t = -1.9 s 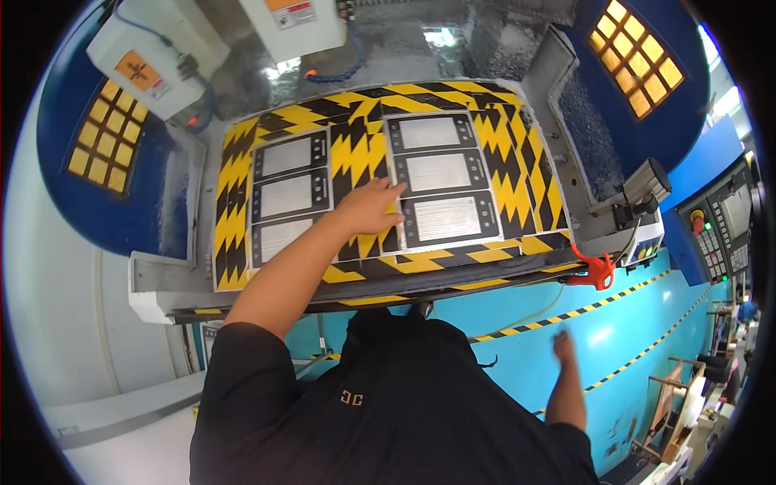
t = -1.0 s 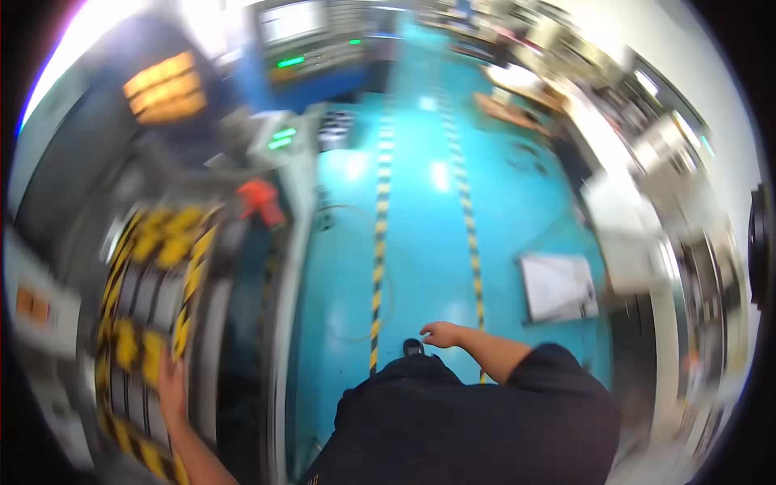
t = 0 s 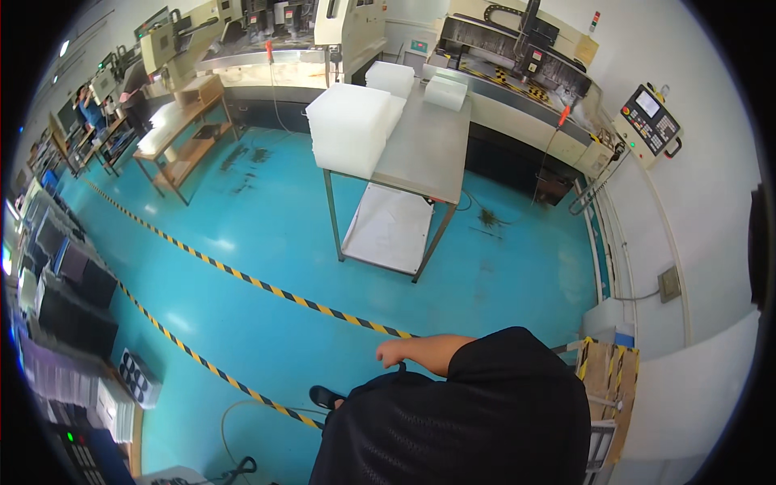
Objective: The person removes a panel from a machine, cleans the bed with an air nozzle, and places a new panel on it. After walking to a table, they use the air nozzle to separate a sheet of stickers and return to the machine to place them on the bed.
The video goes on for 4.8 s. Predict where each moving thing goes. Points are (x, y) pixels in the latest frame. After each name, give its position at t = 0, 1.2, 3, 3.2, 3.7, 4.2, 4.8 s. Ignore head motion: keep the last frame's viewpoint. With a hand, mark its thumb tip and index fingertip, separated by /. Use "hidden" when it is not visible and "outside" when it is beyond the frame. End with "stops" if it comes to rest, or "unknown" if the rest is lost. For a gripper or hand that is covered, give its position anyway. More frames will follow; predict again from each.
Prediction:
left hand: (316, 453)/(316, 448) (200, 329)/(207, 335) (78, 210)/(79, 214) (88, 212)/(90, 215) (81, 207)/(82, 210) (76, 196)/(77, 199) (71, 190)/(73, 192)
right hand: (385, 365)/(383, 362) (235, 226)/(243, 225) (133, 178)/(135, 178) (119, 164)/(120, 165) (105, 162)/(106, 162) (102, 160)/(103, 160) (90, 159)/(91, 159)

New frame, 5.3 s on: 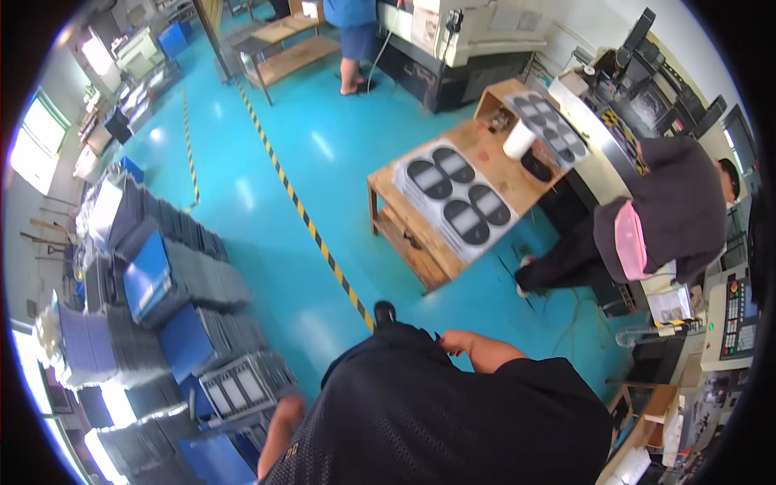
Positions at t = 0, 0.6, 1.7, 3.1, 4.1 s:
left hand: (304, 403)/(304, 400) (272, 319)/(274, 323) (205, 191)/(209, 196) (145, 117)/(146, 118) (150, 86)/(152, 88)
right hand: (440, 348)/(439, 350) (363, 239)/(366, 242) (257, 96)/(258, 97) (186, 80)/(187, 80) (180, 61)/(181, 62)

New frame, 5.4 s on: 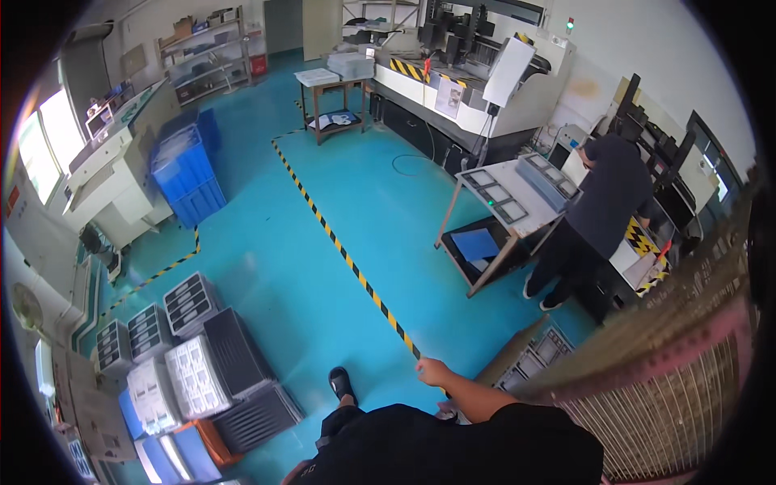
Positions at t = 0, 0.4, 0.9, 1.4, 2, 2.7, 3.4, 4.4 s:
orange air nozzle gun: (427, 67) (427, 67) (427, 67) (427, 67) (423, 66) (364, 38) (318, 49) (321, 53)
left hand: (312, 458)/(316, 454) (268, 310)/(269, 310) (300, 229)/(302, 233) (302, 155)/(304, 157) (320, 138)/(321, 142) (311, 92)/(310, 94) (308, 80)/(304, 79) (304, 82)/(295, 82)
right hand: (418, 373)/(419, 368) (429, 360)/(431, 363) (405, 208)/(406, 211) (392, 179)/(392, 182) (425, 84)/(432, 88) (374, 46)/(377, 48) (324, 64)/(330, 65) (329, 65)/(334, 67)

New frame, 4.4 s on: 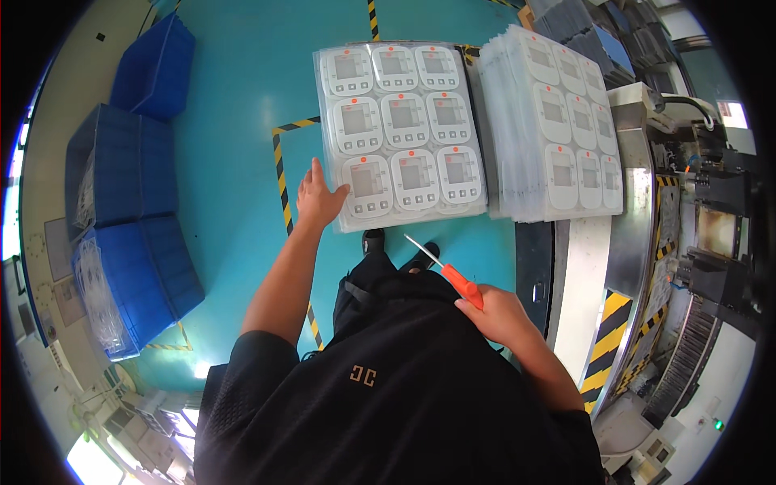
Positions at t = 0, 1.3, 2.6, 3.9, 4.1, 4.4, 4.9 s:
orange air nozzle gun: (461, 284) (483, 276) (521, 279) (216, 218) (171, 232) (220, 214) (240, 217)
clear sheet of nine white stickers: (404, 120) (402, 120) (412, 133) (415, 110) (411, 108) (413, 105) (419, 109)
left hand: (344, 188)/(312, 159) (339, 192)/(320, 156) (347, 194)/(355, 173) (410, 198)/(415, 157) (413, 198)/(419, 156) unknown
right hand: (462, 298)/(478, 297) (467, 294)/(477, 292) (507, 298)/(504, 287) (436, 193)/(456, 173) (426, 190)/(451, 172) (433, 201)/(454, 174) (444, 211)/(461, 180)

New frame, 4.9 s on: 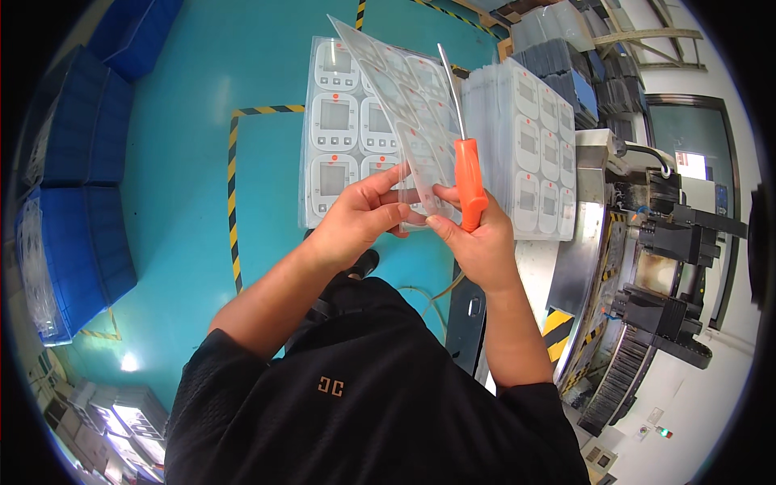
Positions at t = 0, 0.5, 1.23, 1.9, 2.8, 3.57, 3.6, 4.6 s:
orange air nozzle gun: (469, 178) (450, 182) (405, 191) (456, 245) (449, 248) (516, 206) (517, 205) (545, 214)
clear sheet of nine white stickers: (406, 115) (404, 125) (403, 139) (413, 132) (405, 140) (383, 135) (383, 134) (393, 126)
left hand: (403, 210)/(412, 165) (389, 215)/(398, 172) (362, 198)/(362, 177) (340, 190)/(343, 171) (347, 191)/(352, 167) (287, 207)/(297, 163) (287, 208)/(296, 164) (299, 211)/(299, 170)
right hand: (432, 219)/(450, 191) (414, 220)/(435, 196) (387, 227)/(402, 204) (427, 261)/(437, 247) (423, 265)/(430, 254) (483, 217)/(494, 205) (483, 216)/(494, 204) (492, 225)/(520, 190)

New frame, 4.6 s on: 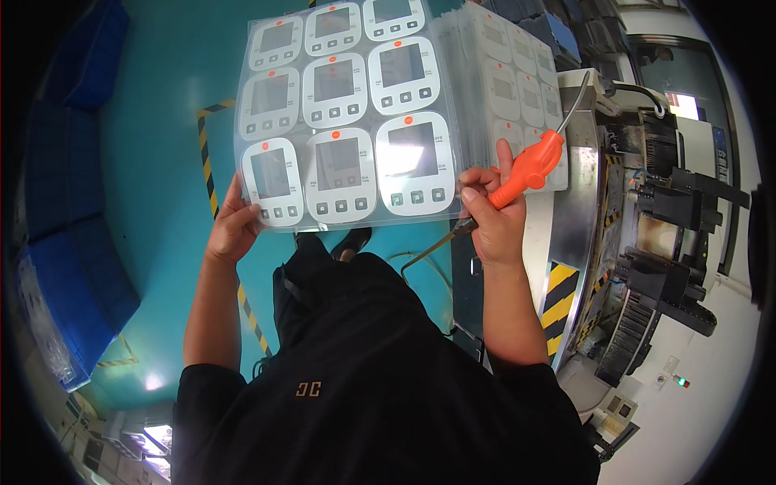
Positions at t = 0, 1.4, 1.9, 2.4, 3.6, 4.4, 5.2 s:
orange air nozzle gun: (529, 170) (437, 193) (422, 245) (439, 269) (555, 361) (494, 383) (512, 352)
clear sheet of nine white stickers: (336, 97) (336, 99) (344, 96) (337, 99) (371, 115) (514, 271) (514, 271)
left hand: (259, 208)/(253, 164) (274, 201)/(253, 167) (278, 196)/(253, 171) (266, 110)/(247, 89) (280, 125)/(264, 103) (494, 277)/(505, 264) (499, 365)/(510, 350)
right hand: (466, 191)/(497, 145) (425, 216)/(432, 199) (418, 269)/(423, 248) (432, 292)/(441, 281) (546, 361)/(538, 360) (490, 387)/(487, 385) (514, 372)/(512, 359)

